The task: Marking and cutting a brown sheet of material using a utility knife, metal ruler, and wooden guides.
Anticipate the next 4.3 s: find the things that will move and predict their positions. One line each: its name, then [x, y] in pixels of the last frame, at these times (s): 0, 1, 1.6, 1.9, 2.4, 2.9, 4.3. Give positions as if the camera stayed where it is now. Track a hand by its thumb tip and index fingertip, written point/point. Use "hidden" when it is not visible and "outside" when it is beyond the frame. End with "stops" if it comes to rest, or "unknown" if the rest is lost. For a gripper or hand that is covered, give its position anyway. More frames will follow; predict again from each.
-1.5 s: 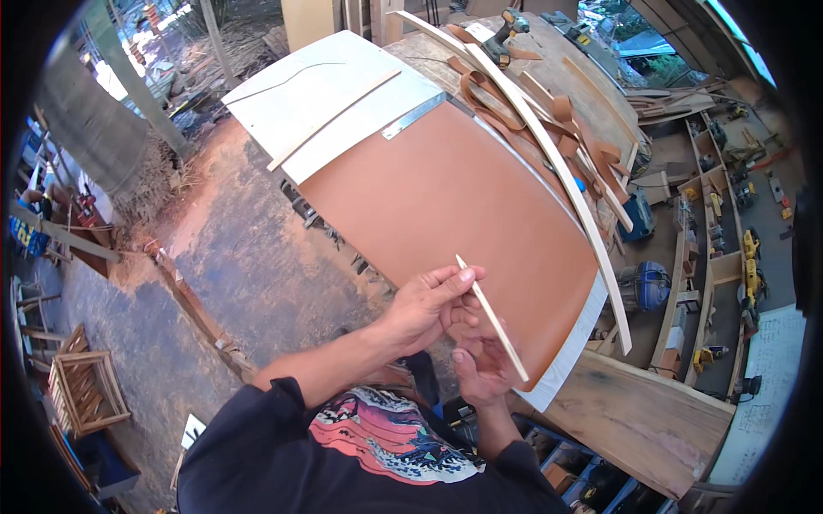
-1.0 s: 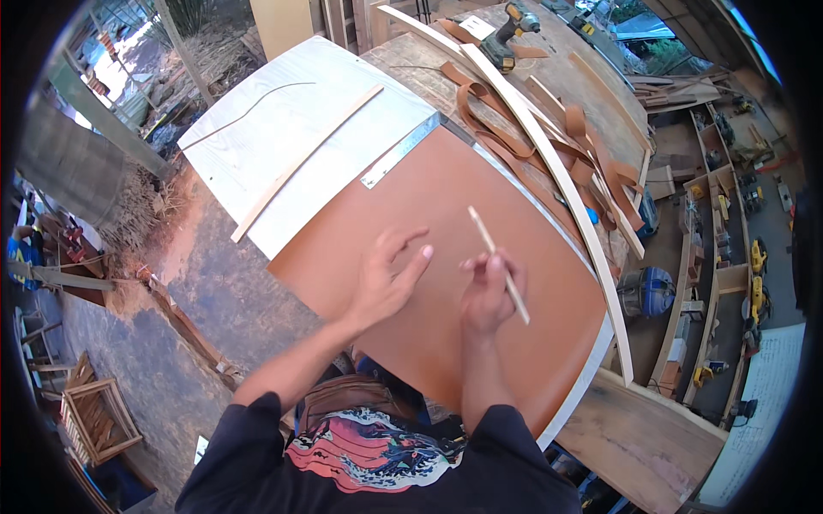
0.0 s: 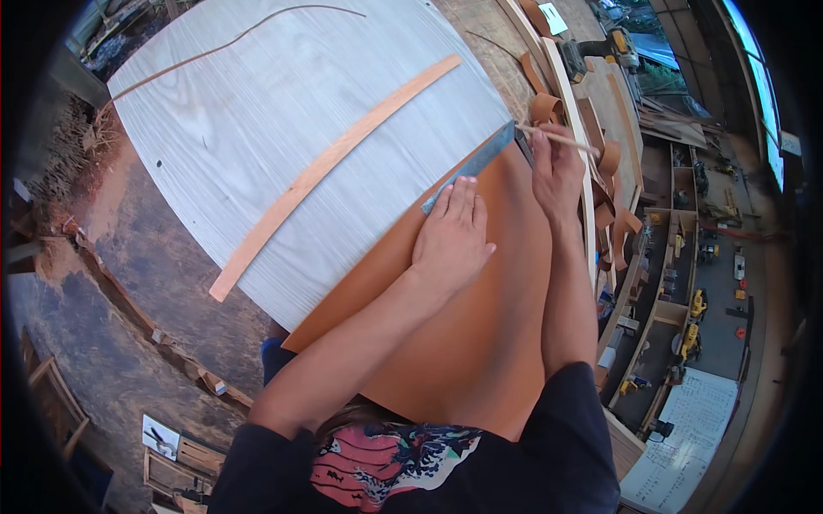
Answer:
wooden pencil: [557, 137] [535, 116] [533, 114] [528, 116] [530, 112] [521, 126] [463, 191]
left hand: [491, 244]/[475, 193] [486, 235]/[476, 190] [485, 230]/[477, 188] [481, 227]/[477, 189] [483, 225]/[479, 190] [482, 228]/[479, 190] [483, 227]/[497, 193]
right hand: [544, 134]/[544, 130] [517, 119]/[520, 118] [515, 118]/[518, 118] [511, 118]/[517, 117] [513, 117]/[518, 118] [502, 132]/[506, 131] [443, 200]/[443, 195]

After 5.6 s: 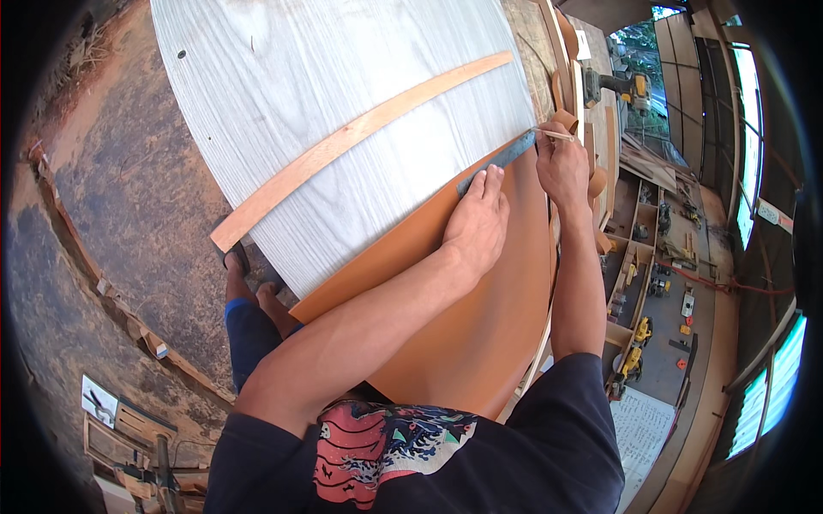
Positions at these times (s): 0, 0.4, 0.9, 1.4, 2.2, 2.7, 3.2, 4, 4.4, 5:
wooden pencil: [554, 134] [550, 133] [547, 143] [513, 183] [540, 197] [516, 345] [480, 352] [485, 350] [535, 373] [635, 412]
metal try square ruler: hidden hidden [502, 160] [509, 151] [508, 155] [513, 145] [504, 103] [489, 54] [471, 48] [471, 48]
long wide pale wooden guide strip: [579, 109] [579, 109] [579, 109] [579, 109] [579, 109] [579, 109] [579, 109] [579, 109] [574, 238] [594, 239]
right hand: [544, 135]/[543, 132] [541, 133]/[540, 131] [532, 144]/[532, 143] [497, 183]/[497, 181] [506, 198]/[505, 190] [525, 341]/[512, 347] [486, 349]/[479, 354] [487, 346]/[484, 344] [538, 295]/[553, 291] [573, 310]/[590, 297]

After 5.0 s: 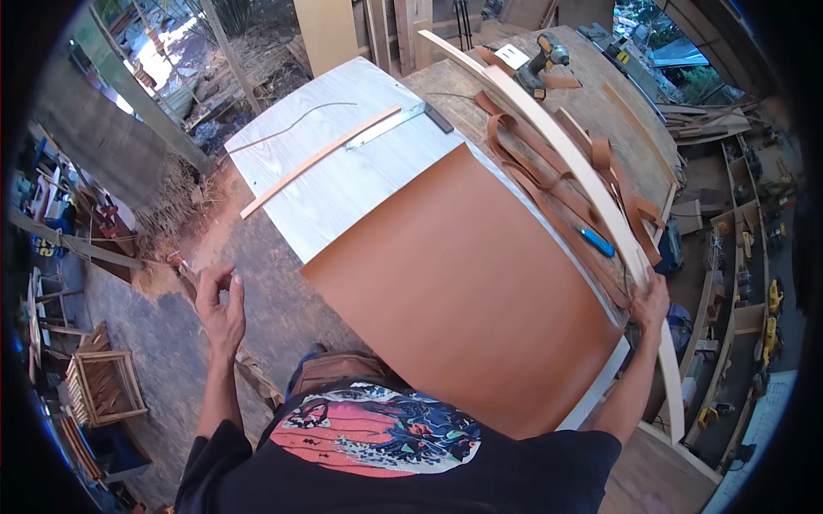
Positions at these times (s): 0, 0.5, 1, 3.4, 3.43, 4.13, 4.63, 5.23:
wooden pencil: [600, 318] [762, 225] [267, 116] [498, 143] stops
long wide pale wooden guide strip: [602, 199] [663, 274] [281, 123] [376, 202] [376, 203] [386, 196] stops
left hand: [237, 277]/[233, 268] [339, 385]/[324, 317] [237, 300]/[210, 242] [272, 364]/[258, 334] [276, 361]/[262, 330] [295, 337]/[288, 301] [299, 340]/[292, 302] [304, 348]/[294, 308]
right hand: [635, 290]/[649, 267] [671, 298]/[666, 217] [224, 161]/[253, 150] [487, 150]/[505, 147] stops

